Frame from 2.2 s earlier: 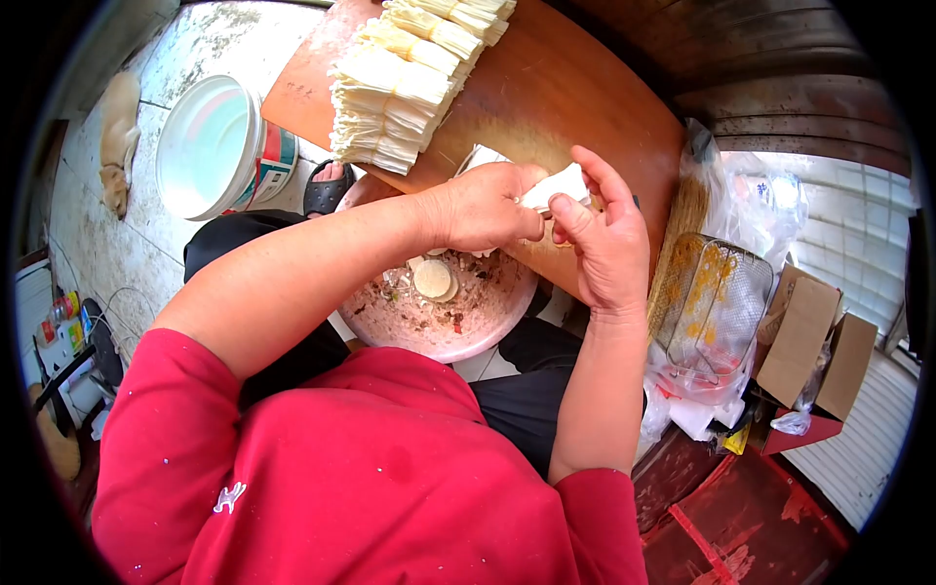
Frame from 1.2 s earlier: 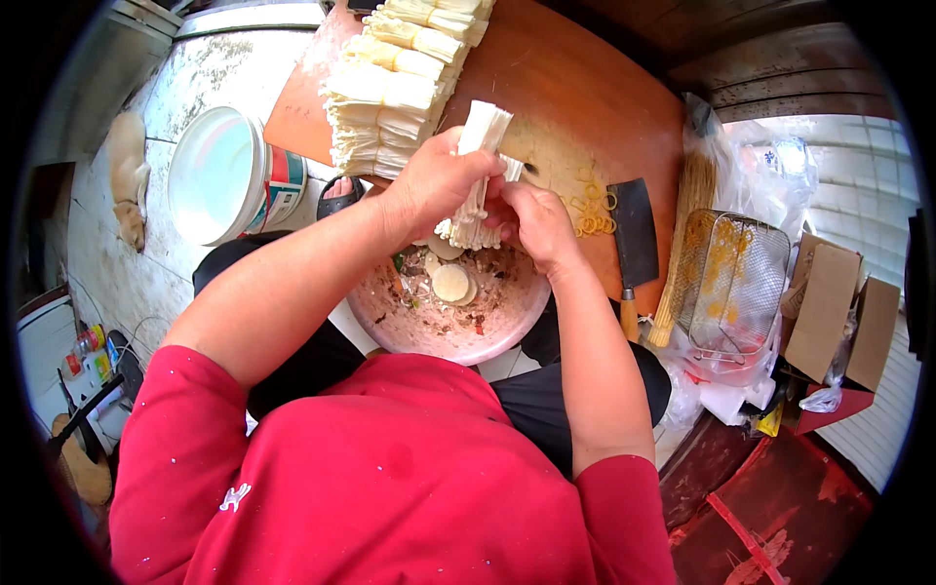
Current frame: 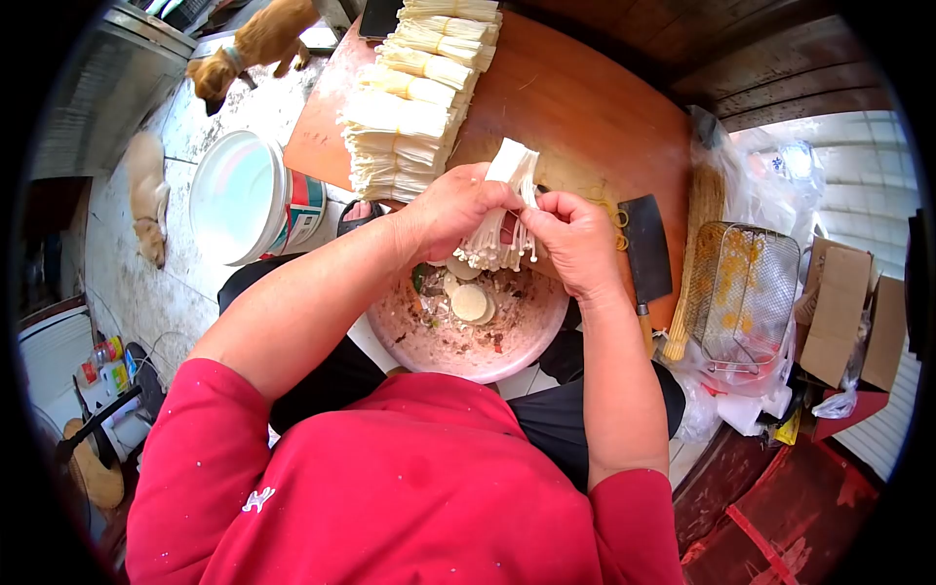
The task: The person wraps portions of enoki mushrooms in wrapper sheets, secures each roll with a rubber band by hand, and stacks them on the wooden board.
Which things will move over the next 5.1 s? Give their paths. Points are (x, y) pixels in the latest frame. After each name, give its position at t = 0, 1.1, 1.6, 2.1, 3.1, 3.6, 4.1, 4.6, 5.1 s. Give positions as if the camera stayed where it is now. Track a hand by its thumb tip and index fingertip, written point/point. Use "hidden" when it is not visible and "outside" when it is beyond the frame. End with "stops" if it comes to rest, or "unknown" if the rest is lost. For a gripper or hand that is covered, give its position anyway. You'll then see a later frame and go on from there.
enoki mushroom bundle: (500, 205) (507, 195) (515, 188) (515, 199) (518, 199) (540, 245) (541, 240) (428, 80) (394, 120)
loose enoki mushroom clump: (486, 182) (486, 182) (486, 182) (486, 182) (486, 182) (486, 182) (486, 182) (486, 182) (505, 222)
yellow rubber band: hidden hidden hidden (584, 223) (576, 206) (518, 246) (521, 241) (455, 173) (398, 120)
left hand: (517, 200)/(524, 194) (542, 185)/(531, 190) (549, 189)/(536, 185) (543, 200)/(533, 191) (544, 221)/(541, 208) (524, 288)/(530, 255) (526, 269)/(543, 209) (392, 98)/(414, 74) (482, 210)/(493, 201)
right hand: (524, 212)/(527, 217) (615, 230)/(615, 233) (581, 219)/(583, 216) (586, 210)/(587, 218) (568, 210)/(568, 177) (529, 255)/(535, 236) (529, 255)/(527, 217) (528, 246)/(535, 196) (534, 235)/(545, 212)

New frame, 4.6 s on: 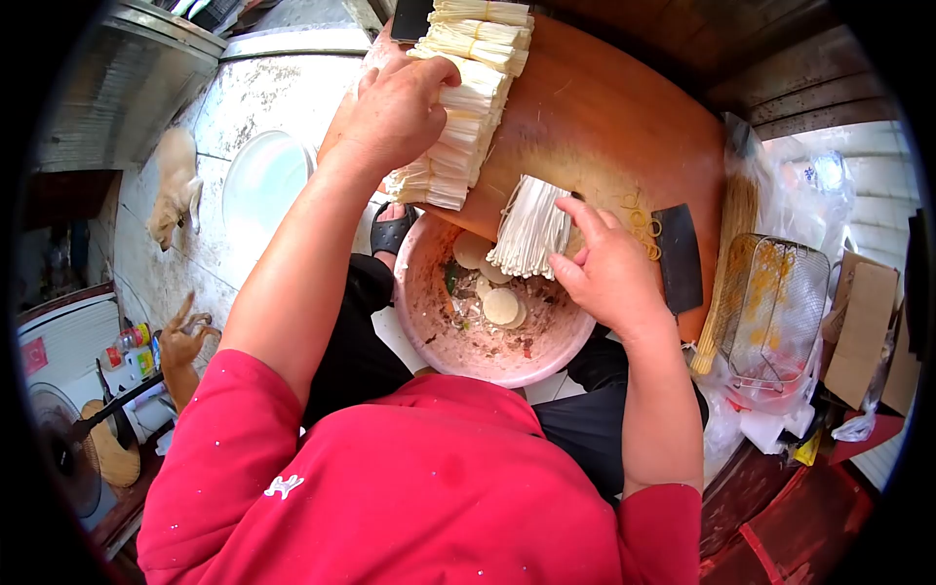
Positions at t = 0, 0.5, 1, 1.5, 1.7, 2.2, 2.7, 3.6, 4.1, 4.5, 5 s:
enoki mushroom bundle: (461, 85) (427, 125) stops
enoki mushroom bundle: hidden hidden hidden hidden hidden (599, 211) (599, 219) (523, 198) (511, 188) (510, 203) (532, 214)
loose enoki mushroom clump: (532, 227) (538, 229) (518, 226) (519, 222) (524, 224) (516, 210) (520, 182) stops
thin enoki mushroom sprig: hidden hidden hidden hidden hidden (554, 237) (554, 237) (554, 237) (561, 213) (560, 237) (561, 210)
yellow rubber band: (489, 180) (431, 125) (431, 125) (431, 125) (431, 125) (431, 125) (431, 125) hidden hidden hidden hidden
left hand: (425, 103)/(446, 79) (515, 217)/(526, 208) (487, 236)/(501, 228) (481, 247)/(510, 231) (484, 246)/(508, 229) (502, 225)/(496, 202) (543, 214)/(542, 210) (542, 175)/(550, 187) (525, 151)/(551, 162) (536, 174)/(542, 196) (554, 198)/(561, 193)
right hand: (560, 255)/(568, 204) (567, 243)/(578, 220) (535, 238)/(548, 237) (524, 243)/(537, 241) (534, 237)/(541, 236) (591, 221)/(580, 216) (591, 234)/(575, 222) (582, 214)/(581, 207) (536, 251)/(522, 239) (561, 236)/(571, 242) (565, 222)/(564, 224)

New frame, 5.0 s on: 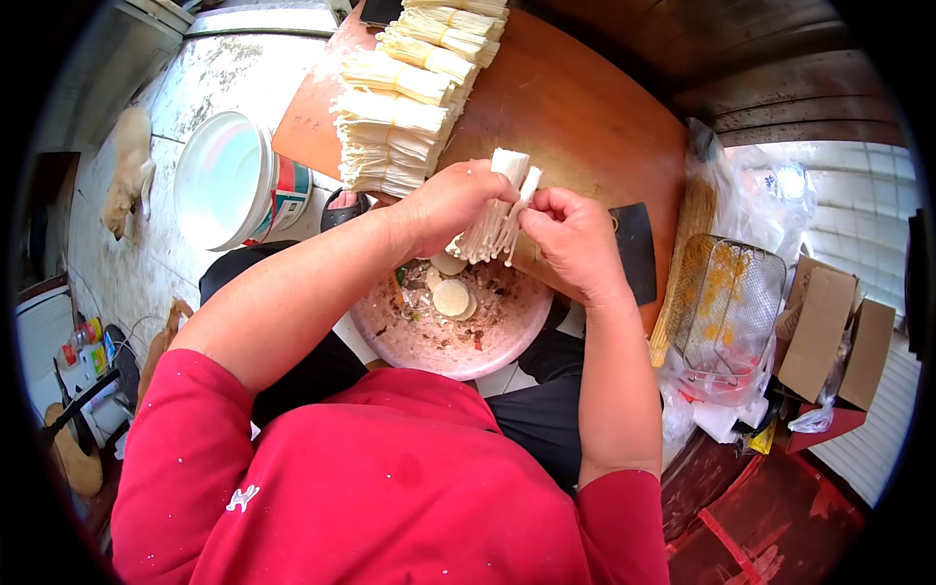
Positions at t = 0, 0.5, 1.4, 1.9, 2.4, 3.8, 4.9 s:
enoki mushroom bundle: (493, 208) (503, 217) (520, 225) (501, 231) (470, 167) (499, 205) (522, 217)
left hand: (518, 193)/(523, 188) (530, 210)/(530, 219) (505, 224)/(503, 208) (531, 254)/(527, 254) (495, 163)/(484, 169) (526, 185)/(540, 187) (513, 241)/(510, 218)
right hand: (526, 217)/(524, 218) (550, 204)/(550, 193) (529, 199)/(528, 194) (524, 206)/(526, 202) (534, 186)/(531, 187) (514, 211)/(512, 217) (525, 202)/(527, 201)

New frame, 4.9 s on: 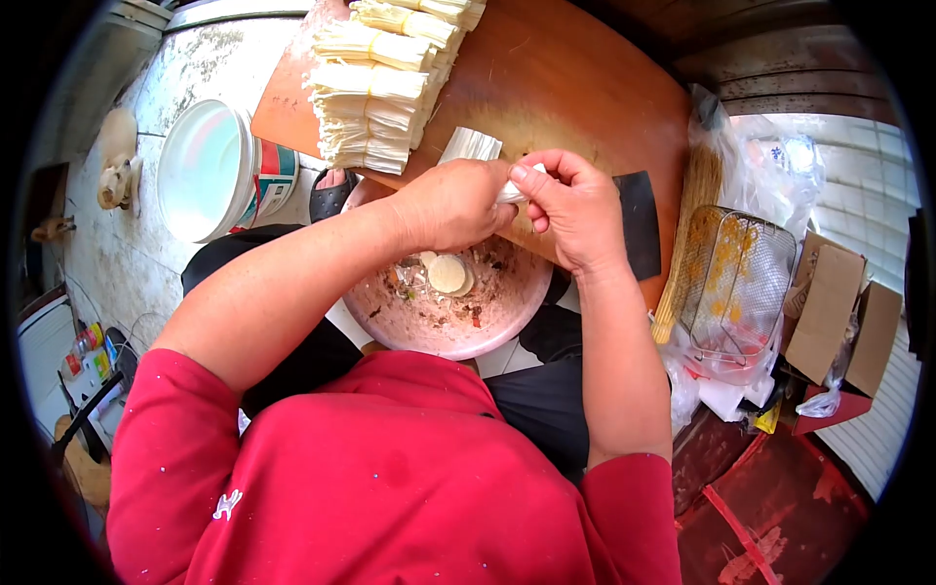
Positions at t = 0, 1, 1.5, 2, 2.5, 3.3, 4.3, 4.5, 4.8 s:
enoki mushroom bundle: (515, 187) (489, 158) (481, 146) (483, 155) (498, 166) (479, 149) (480, 156) (486, 152) (485, 151)
yellow rubber band: hidden (550, 178) (559, 181) (572, 156) (527, 180) hidden (521, 175) (529, 186) (516, 180)
left hand: (506, 213)/(502, 189) (521, 178)/(506, 179) (511, 160)/(498, 165) (520, 174)/(508, 179) (519, 193)/(511, 200) (513, 158)/(497, 162) (513, 178)/(501, 179) stops
right hand: (517, 170)/(519, 169) (551, 172)/(554, 178) (565, 183)/(559, 176) (575, 157)/(554, 137) (519, 187)/(541, 142) (460, 309)/(442, 295) (525, 178)/(525, 184) (547, 179)/(543, 175) (535, 194)/(506, 186)

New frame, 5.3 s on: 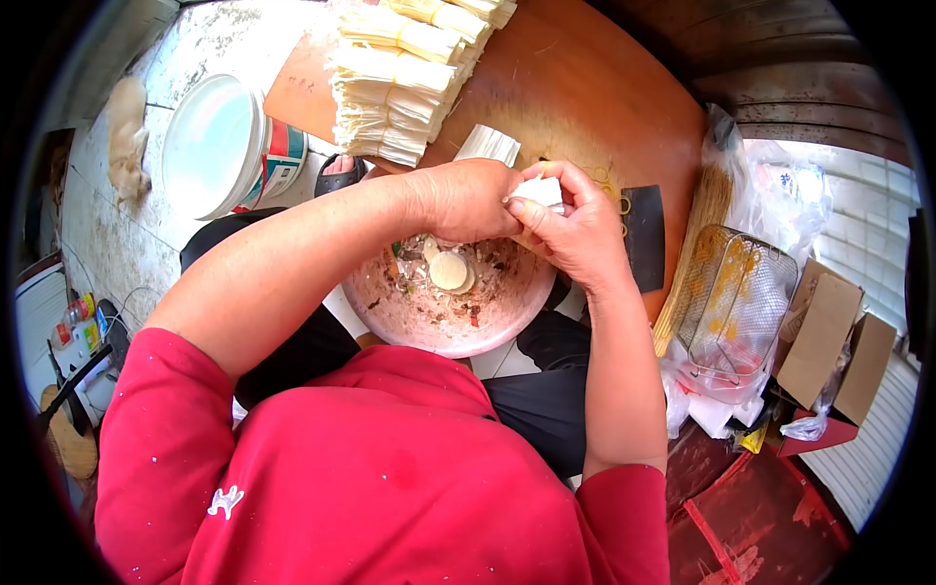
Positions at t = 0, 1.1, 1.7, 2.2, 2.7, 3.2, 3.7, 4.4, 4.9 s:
enoki mushroom bundle: (535, 196) (535, 194) (505, 154) outside (400, 38) stops
enoki mushroom bundle: hidden hidden hidden hidden hidden hidden hidden (602, 182) (534, 153)
loose enoki mushroom clump: (487, 148) (487, 148) (487, 148) (487, 148) (487, 148) (489, 174) (526, 175) (522, 155) (524, 147)
yellow rubber band: hidden (512, 195) (529, 136) hidden hidden hidden hidden hidden hidden
left hand: (524, 229)/(520, 209) (532, 242)/(526, 205) (529, 155)/(557, 144) (417, 12)/outside (501, 49)/(519, 28) (475, 187)/(468, 134) (524, 187)/(521, 171) (536, 172)/(509, 114) (564, 156)/(557, 146)
right hand: (516, 202)/(526, 173) (541, 220)/(529, 176) (526, 231)/(519, 239) (507, 266)/(498, 242) (512, 228)/(517, 216) (476, 196)/(486, 199) (532, 194)/(532, 175) (605, 194)/(594, 161) (561, 185)/(562, 166)

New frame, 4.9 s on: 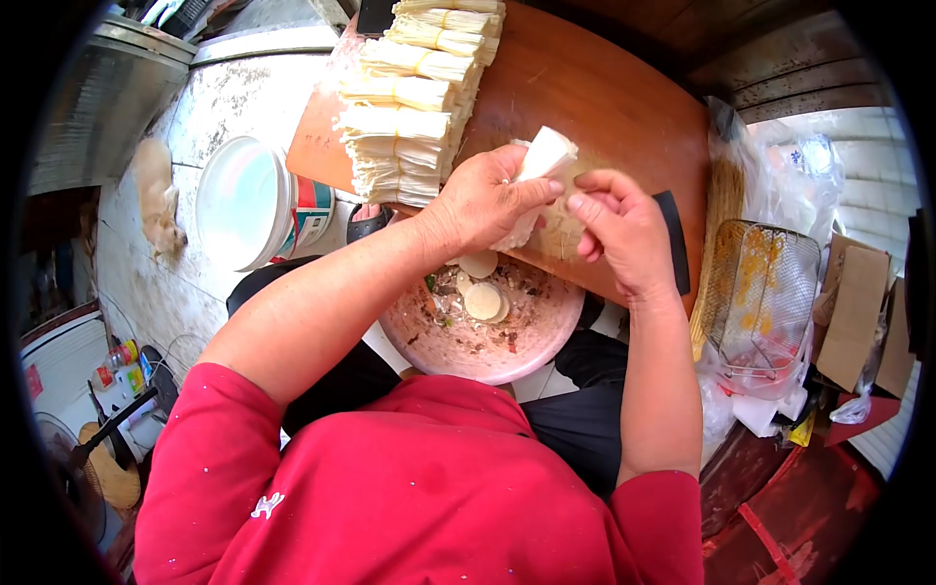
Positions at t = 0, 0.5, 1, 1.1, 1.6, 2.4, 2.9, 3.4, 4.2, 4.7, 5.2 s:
enoki mushroom bundle: (532, 183) (541, 240) (537, 235) (531, 246) (525, 197) (519, 170) (514, 197) (534, 230) (546, 229) (552, 232) (521, 178)
left hand: (559, 181)/(555, 172) (575, 237)/(563, 243) (555, 264)/(555, 245) (556, 263)/(556, 258) (546, 186)/(546, 174) (515, 187)/(504, 166) (548, 213)/(543, 200) (563, 249)/(568, 243) (579, 253)/(585, 244) (586, 254)/(575, 263) (559, 182)/(545, 198)
right hand: (561, 209)/(563, 189) (562, 207)/(561, 191) (550, 208)/(548, 198) (549, 212)/(550, 204) (550, 202)/(556, 195) (566, 231)/(572, 231) (552, 209)/(558, 195) (557, 216)/(552, 197) (567, 214)/(564, 194) (582, 206)/(571, 188) (537, 441)/(534, 435)

